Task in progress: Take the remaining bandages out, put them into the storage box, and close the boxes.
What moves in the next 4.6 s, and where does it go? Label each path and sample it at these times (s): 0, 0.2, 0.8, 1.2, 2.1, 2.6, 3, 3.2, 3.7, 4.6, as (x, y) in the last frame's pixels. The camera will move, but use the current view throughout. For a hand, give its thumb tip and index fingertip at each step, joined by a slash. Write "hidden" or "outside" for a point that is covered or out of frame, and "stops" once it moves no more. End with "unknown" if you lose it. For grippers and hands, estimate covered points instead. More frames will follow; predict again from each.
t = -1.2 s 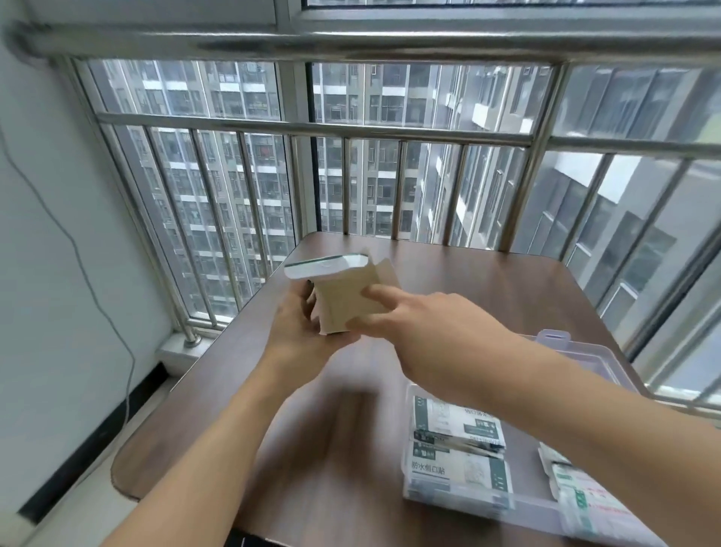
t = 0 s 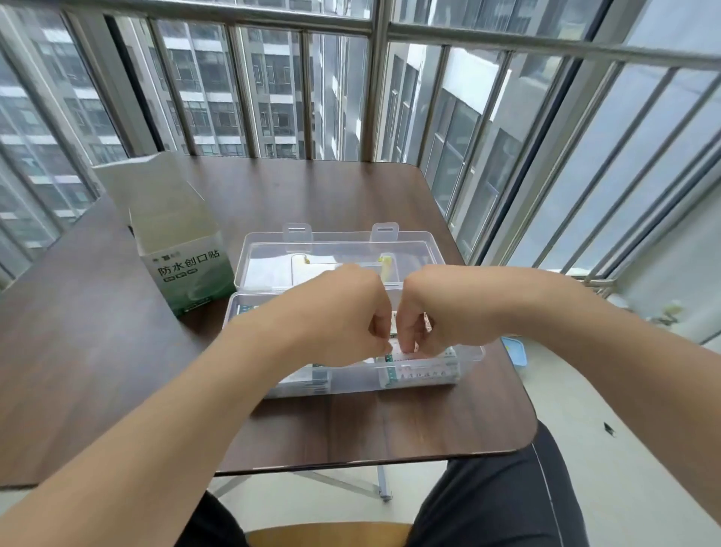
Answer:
green and white cardboard bandage box: (180, 254) (180, 254) (180, 254) (180, 254) (180, 254) (180, 254) (180, 254) (180, 254) (173, 254) outside
clear plastic storage box with yellow handle: (349, 367) (349, 367) (349, 367) (349, 322) (369, 352) (360, 312) (358, 274) (360, 269) (360, 269) hidden
bundle of white, green and red bandages: (395, 329) (399, 324) (410, 322) (410, 322) (420, 336) (410, 302) (402, 267) (407, 266) hidden hidden
left hand: (386, 339)/(385, 339) (387, 341)/(385, 328) (242, 221)/(224, 204) (230, 220)/(231, 213) (287, 346)/(306, 321) (284, 300)/(311, 284) (296, 259)/(315, 243) (283, 239)/(273, 201) (209, 283)/(147, 202) outside
right hand: (417, 351)/(402, 353) (413, 337)/(402, 330) (456, 240)/(450, 258) (450, 266)/(432, 235) (445, 344)/(422, 318) (436, 302)/(407, 281) (425, 262)/(400, 245) (433, 233)/(404, 218) (157, 211)/(197, 174) outside

